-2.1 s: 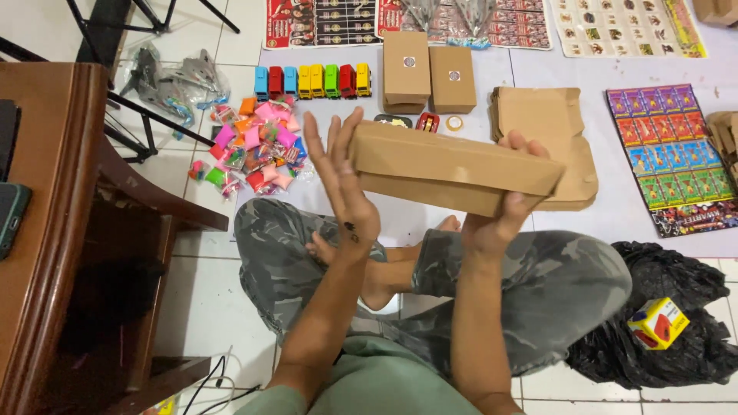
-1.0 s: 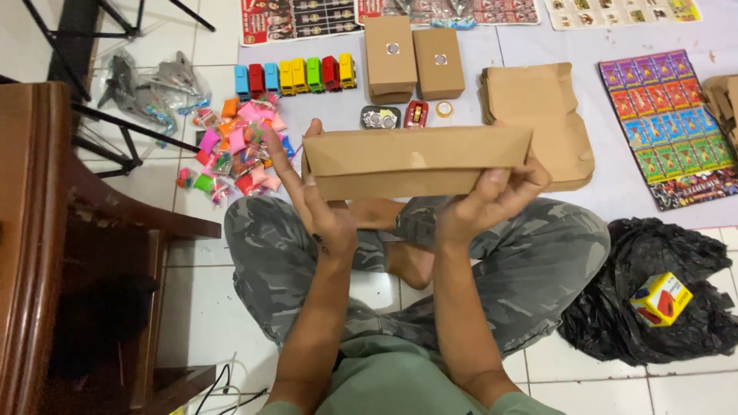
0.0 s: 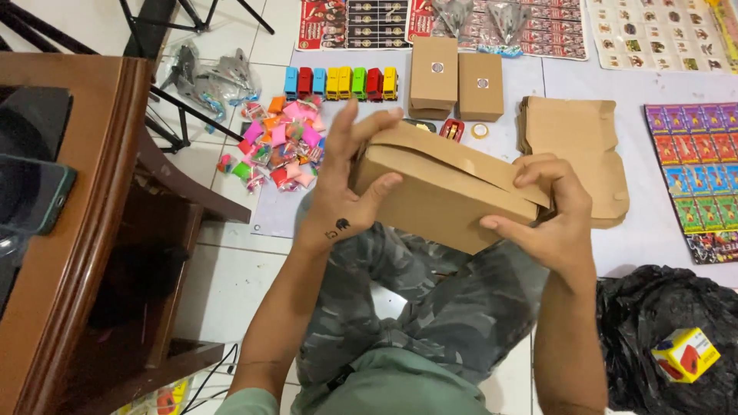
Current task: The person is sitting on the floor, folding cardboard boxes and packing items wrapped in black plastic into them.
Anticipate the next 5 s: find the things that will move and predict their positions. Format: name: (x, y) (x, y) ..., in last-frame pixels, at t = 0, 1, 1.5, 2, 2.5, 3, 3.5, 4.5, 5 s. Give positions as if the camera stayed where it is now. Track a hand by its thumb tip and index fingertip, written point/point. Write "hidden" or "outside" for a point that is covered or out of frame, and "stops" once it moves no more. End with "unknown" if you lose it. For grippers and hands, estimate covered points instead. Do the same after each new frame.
folded cardboard box with sticker: (447, 187) (439, 134) (456, 156) (473, 174) (481, 162) (476, 146) (462, 139) (455, 130) (455, 129)
left hand: (400, 176)/(353, 102) (406, 155)/(396, 109) (419, 203)/(427, 195) (445, 210)/(458, 207) (466, 204)/(471, 194) (458, 184)/(459, 177) (454, 162)/(435, 136) (453, 152)/(444, 162) (449, 154)/(442, 159)
right hand: (483, 222)/(521, 180) (471, 173)/(458, 145) (479, 193)/(474, 170) (495, 212)/(495, 189) (501, 200)/(500, 174) (493, 186)/(492, 158) (482, 177)/(483, 161) (483, 152)/(487, 163) (481, 152)/(482, 164)

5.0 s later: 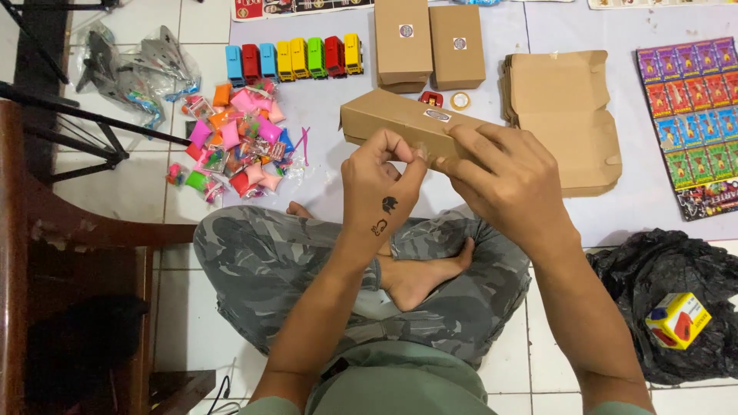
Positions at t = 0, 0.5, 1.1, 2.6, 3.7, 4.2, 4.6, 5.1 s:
folded cardboard box with sticker: (420, 127) (417, 124) (419, 137) (430, 179) (490, 58) (473, 8) (467, 14) (461, 11)
left hand: (416, 156)/(408, 165) (420, 151)/(411, 162) (423, 155)/(408, 170) (316, 153)/(307, 154) (395, 51)/(381, 53) (373, 66)/(358, 60) (396, 38)/(359, 38) (401, 51)/(377, 33)
right hand: (452, 151)/(455, 166) (454, 148)/(456, 167) (452, 160)/(454, 174) (455, 198)/(453, 197) (493, 93)/(512, 83) (481, 31)/(495, 31) (478, 38)/(487, 42) (468, 39)/(479, 42)

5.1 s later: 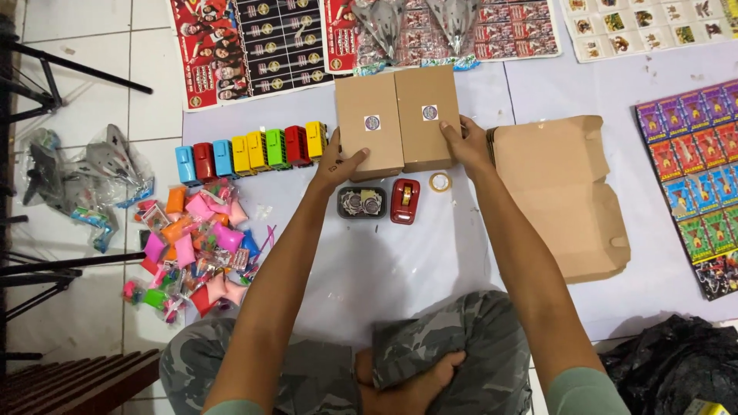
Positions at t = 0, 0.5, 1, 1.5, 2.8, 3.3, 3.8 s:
left hand: (370, 146)/(344, 123) (370, 144)/(345, 124) (370, 143)/(343, 126) (355, 169)/(322, 152) (382, 161)/(378, 127) (375, 157)/(378, 134) (419, 171)/(418, 139)
right hand: (442, 122)/(455, 117) (442, 120)/(455, 115) (442, 121)/(455, 112) (483, 162)/(490, 156) (474, 285)/(475, 283) (474, 283)/(474, 282) (480, 276)/(482, 276)

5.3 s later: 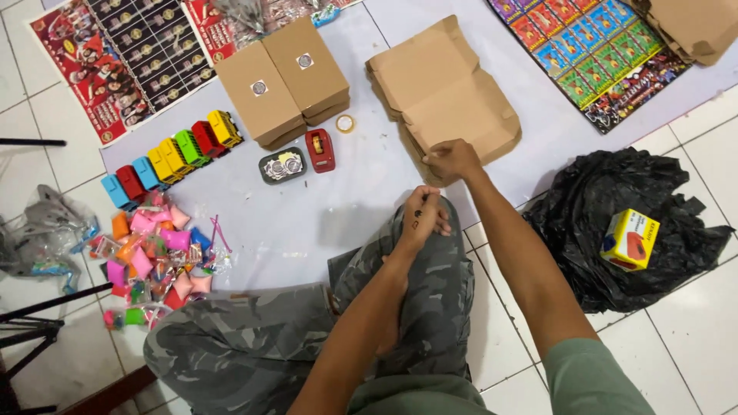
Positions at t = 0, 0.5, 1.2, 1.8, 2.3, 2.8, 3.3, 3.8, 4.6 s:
unfolded cardboard box blank: (444, 98) (444, 96) (449, 95) (457, 93) (450, 84) (464, 58) (404, 194) (254, 181) (213, 258)
left hand: (436, 193)/(440, 193) (436, 193)/(443, 193) (441, 195)/(448, 193) (435, 162)/(431, 163) (416, 138)/(414, 146) (411, 128)/(406, 135) (365, 195)/(365, 192) (275, 228)/(260, 213) (274, 214)/(284, 207)
right hand: (428, 161)/(432, 151) (431, 162)/(435, 151) (443, 142)/(438, 140) (439, 148)/(438, 144) (443, 140)/(443, 141) (474, 111)/(474, 117) (380, 243)/(379, 212) (369, 175)/(363, 185) (283, 227)/(279, 225)

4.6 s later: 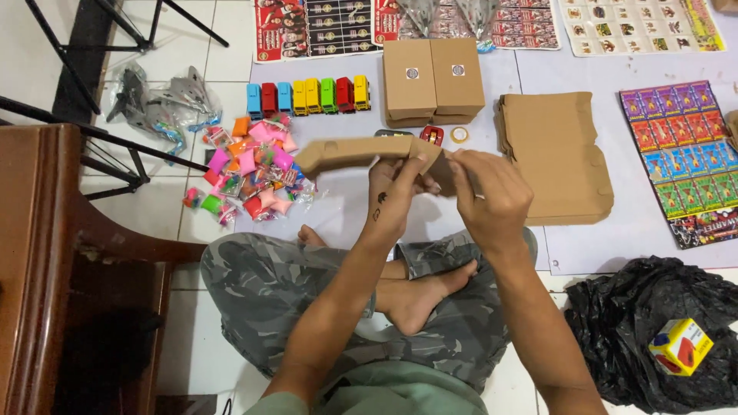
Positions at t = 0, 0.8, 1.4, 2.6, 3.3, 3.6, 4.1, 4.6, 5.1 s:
unfolded cardboard box blank: (398, 156) (368, 188) (377, 204) (378, 226) (374, 222) (375, 215) (388, 228) (423, 206) (445, 195)
left hand: (427, 156)/(426, 159) (426, 187)/(429, 191) (386, 206)/(388, 205) (385, 238)/(387, 231) (383, 247)/(386, 237) (383, 252)/(387, 240) (438, 258)/(441, 240) (438, 260)/(447, 241) (372, 212)/(336, 149)
right hand: (455, 160)/(454, 157) (460, 174)/(460, 176) (459, 187)/(461, 189) (463, 209)/(467, 203) (458, 205)/(458, 203) (452, 211)/(454, 210) (454, 207)/(462, 212) (460, 206)/(469, 182) (473, 198)/(468, 203)

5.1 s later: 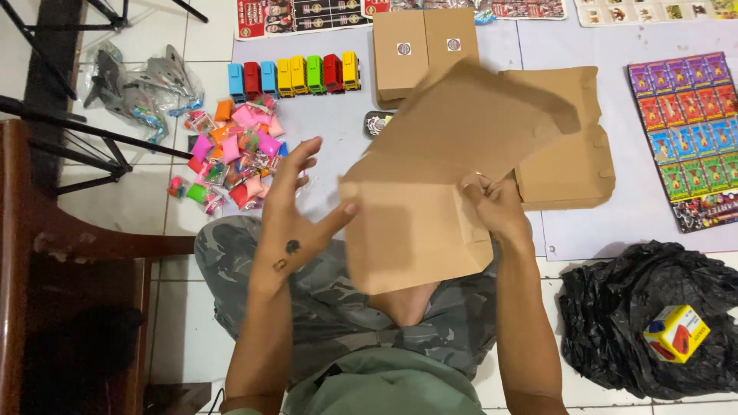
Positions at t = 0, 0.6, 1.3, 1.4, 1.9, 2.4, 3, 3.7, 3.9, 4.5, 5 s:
unfolded cardboard box blank: (438, 182) (394, 190) (425, 191) (424, 193) (407, 194) (400, 193) (392, 193) (381, 199) (380, 203) (372, 211) (371, 182)
left hand: (358, 205)/(318, 138) (313, 141)/(320, 145) (388, 188)/(392, 176) (411, 186)/(404, 181) (427, 194)/(430, 201) (431, 203)/(425, 204) (431, 207)/(424, 209) (429, 218)/(426, 220) (416, 227)/(423, 209) (417, 215)/(423, 210) (417, 215)/(434, 190)
right hand: (468, 185)/(463, 190) (489, 170)/(492, 162) (455, 187)/(456, 188) (453, 189)/(452, 187) (447, 193)/(453, 194) (447, 190)/(452, 197) (445, 200)/(446, 202) (438, 206)/(438, 200) (444, 209)/(438, 201) (447, 213)/(442, 209) (431, 223)/(436, 217)

